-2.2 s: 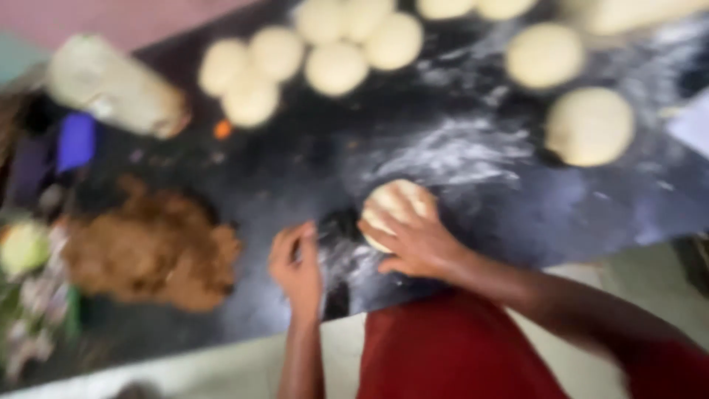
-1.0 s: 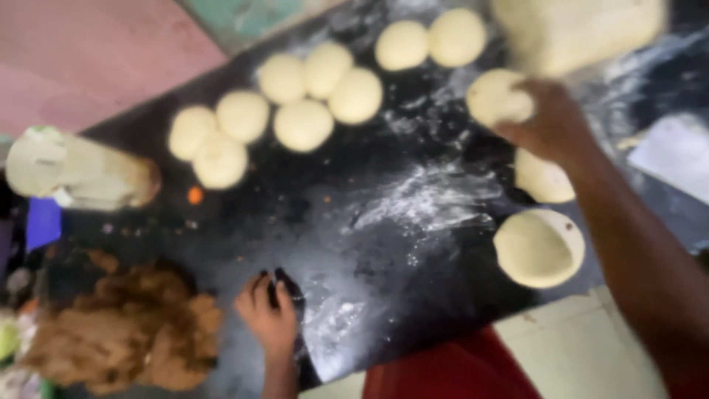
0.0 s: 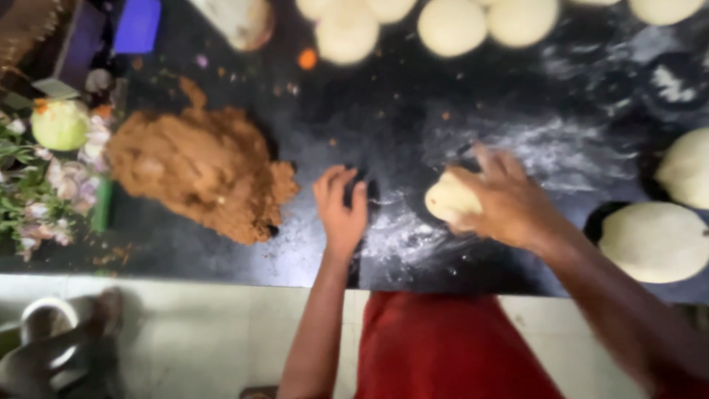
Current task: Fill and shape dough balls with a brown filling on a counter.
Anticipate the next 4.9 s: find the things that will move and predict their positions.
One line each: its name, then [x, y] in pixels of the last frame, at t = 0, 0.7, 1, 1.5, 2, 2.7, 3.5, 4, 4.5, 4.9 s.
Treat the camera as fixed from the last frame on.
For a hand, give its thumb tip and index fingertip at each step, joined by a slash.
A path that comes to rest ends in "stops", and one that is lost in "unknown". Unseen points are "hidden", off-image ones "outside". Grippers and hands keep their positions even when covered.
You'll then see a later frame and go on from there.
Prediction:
pale dough ball: [456, 196] [444, 204] [427, 202] [443, 201] stops
lump of brown filling: hidden hidden hidden [231, 220] [212, 228] [235, 202] [300, 189] [282, 171] [273, 169] [273, 169]
left hand: [358, 190]/[351, 177] [154, 217]/[128, 215] [144, 220]/[120, 214] [144, 216]/[117, 212] [146, 216]/[122, 212] [149, 220]/[126, 212] [156, 215]/[135, 209] [152, 217]/[132, 210] [156, 218]/[134, 211] [150, 218]/[127, 212]
right hand: [459, 223]/[452, 164] [402, 151]/[422, 110] [401, 189]/[404, 155] [188, 219]/[203, 192] [203, 270]/[200, 246] [217, 232]/[231, 186] [271, 184]/[277, 157] [262, 183]/[269, 153] [222, 249]/[224, 220] [225, 216]/[230, 209]

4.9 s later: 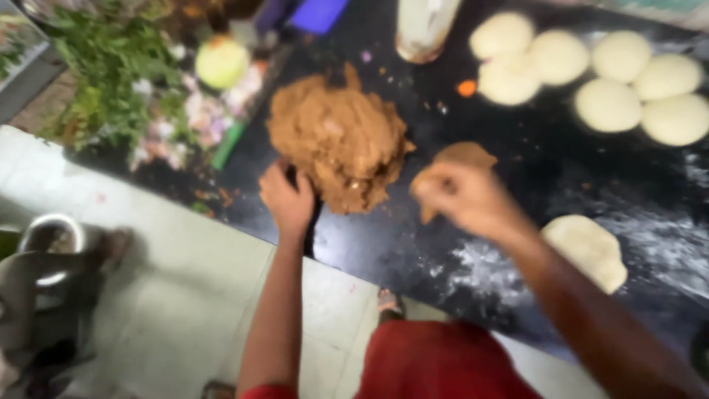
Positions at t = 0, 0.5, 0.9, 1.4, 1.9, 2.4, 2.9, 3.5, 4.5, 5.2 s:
pale dough ball: [584, 253] [584, 253] [584, 253] [584, 253] [584, 253] [584, 253] [584, 253] [588, 264] [612, 278] [601, 278]
lump of brown filling: [465, 161] [465, 161] [458, 183] [485, 195] [506, 200] [504, 243] [701, 258] [605, 269] [641, 283] [632, 287]
left hand: [302, 173]/[286, 160] [303, 176]/[287, 164] [304, 178]/[289, 166] [304, 177]/[287, 165] [305, 180]/[293, 171] [304, 180]/[291, 171] [369, 215]/[364, 203] [555, 249]/[545, 234] [611, 297]/[641, 270] [624, 296]/[653, 273]
right hand: [422, 191]/[419, 188] [480, 126]/[494, 133] [445, 180]/[449, 172] [482, 178]/[489, 163] [510, 202]/[519, 173] [468, 266]/[482, 213] [658, 282]/outside [655, 269]/[662, 237] [651, 265]/[639, 246] [623, 257]/[613, 250]

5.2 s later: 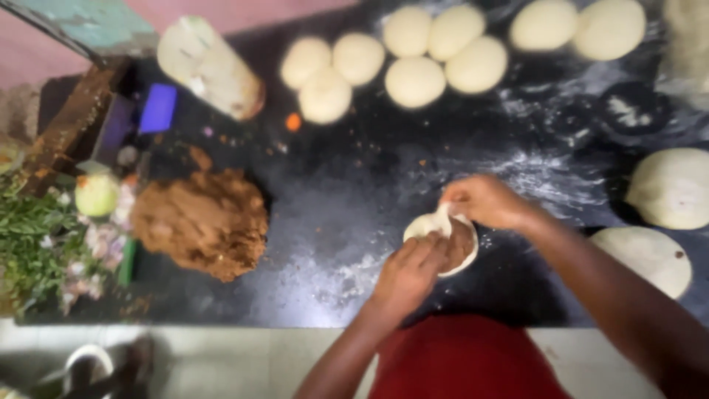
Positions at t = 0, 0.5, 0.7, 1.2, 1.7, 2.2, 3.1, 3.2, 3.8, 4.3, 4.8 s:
pale dough ball: [441, 242] [432, 246] [431, 224] [407, 221] [398, 232] [391, 210] [379, 196] [379, 192] [379, 193] [401, 197] [489, 240]
lump of brown filling: [453, 245] [445, 250] [437, 242] [415, 221] [401, 236] [402, 209] [373, 203] [372, 197] [375, 191] [406, 210] [437, 229]
left hand: [436, 262]/[443, 236] [426, 265]/[429, 243] [424, 245]/[413, 213] [405, 242]/[391, 226] [389, 261]/[382, 219] [398, 232]/[382, 200] [383, 228]/[349, 190] [384, 221]/[356, 191] [348, 229]/[339, 216] [352, 232]/[367, 222] [410, 268]/[422, 211]
right hand: [450, 216]/[444, 211] [460, 229]/[453, 222] [433, 225]/[423, 213] [420, 203]/[413, 197] [427, 224]/[424, 218] [419, 224]/[409, 221] [407, 212]/[380, 189] [403, 202]/[379, 181] [388, 216]/[364, 188] [391, 182]/[396, 174] [486, 255]/[497, 213]

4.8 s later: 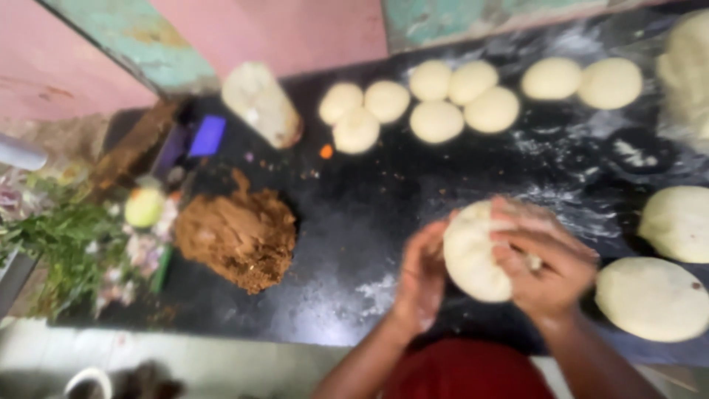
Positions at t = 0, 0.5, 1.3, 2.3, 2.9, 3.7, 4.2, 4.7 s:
pale dough ball: [487, 250] [475, 272] [466, 270] [465, 255] [500, 223] [584, 177] stops
pale dough ball: [610, 83] [610, 83] [610, 83] [610, 83] [610, 83] [618, 71] [507, 157] [396, 243]
lump of brown filling: [443, 246] [471, 265] hidden hidden hidden hidden hidden hidden
left hand: [414, 267]/[427, 221] [472, 292]/[455, 249] [449, 278]/[448, 264] [398, 251]/[399, 239] [519, 231]/[486, 191] [499, 309]/[492, 271] [344, 275]/[328, 250] [293, 282]/[279, 266]
right hand: [481, 256]/[491, 221] [498, 281]/[489, 231] [497, 267]/[484, 247] [455, 291]/[448, 253] [669, 263]/[693, 223] [499, 87]/[503, 40] [497, 221]/[481, 179] [400, 211]/[407, 174]

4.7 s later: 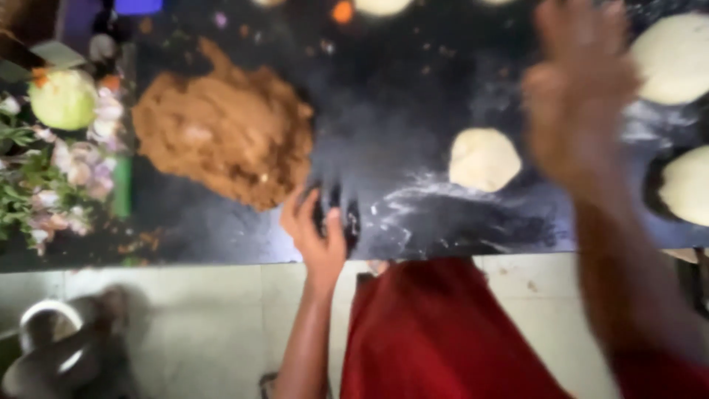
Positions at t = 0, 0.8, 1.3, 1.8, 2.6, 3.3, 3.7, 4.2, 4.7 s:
pale dough ball: [484, 158] [463, 163] [460, 169] stops
lump of brown filling: hidden hidden [216, 149] [303, 160] [355, 169] [340, 136] [313, 165] [322, 204] [341, 208]
left hand: [335, 214]/[314, 196] [200, 204]/[171, 199] [206, 206]/[174, 200] [208, 204]/[176, 198] stops
right hand: [496, 114]/[517, 57] [453, 143]/[463, 107] [204, 186]/[173, 129] [314, 202]/[306, 175] [352, 167]/[342, 153] [333, 102]/[335, 86] [309, 205]/[305, 152] [306, 201]/[304, 171] [329, 186]/[331, 172]

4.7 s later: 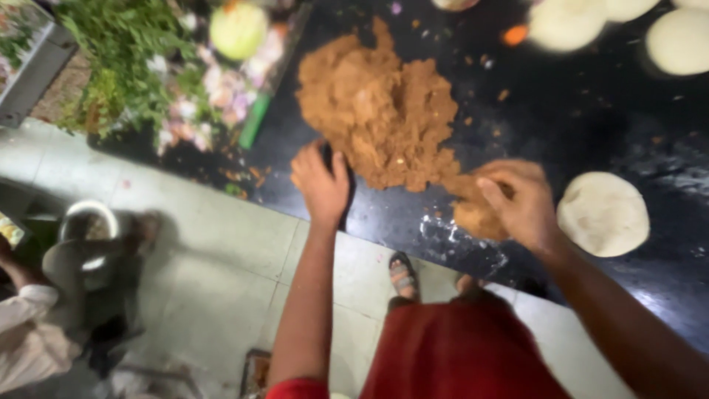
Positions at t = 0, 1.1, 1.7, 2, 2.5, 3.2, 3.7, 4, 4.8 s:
lump of brown filling: [482, 208] [482, 157] [491, 190] [508, 168] [513, 164] [516, 158] [517, 153] [503, 170] [648, 230]
left hand: [339, 156]/[321, 141] [340, 154]/[321, 140] [340, 148]/[325, 135] [339, 154]/[322, 141] [345, 151]/[331, 141] [347, 148]/[331, 140] [336, 161]/[322, 152] [327, 158]/[316, 150] [598, 189]/[593, 169]
right hand: [475, 183]/[479, 171] [539, 130]/[542, 124] [475, 174]/[480, 152] [540, 168]/[547, 157] [518, 152]/[508, 143] [477, 235]/[492, 205] [592, 153]/[595, 146] [478, 177]/[488, 139] [678, 198]/[693, 157]

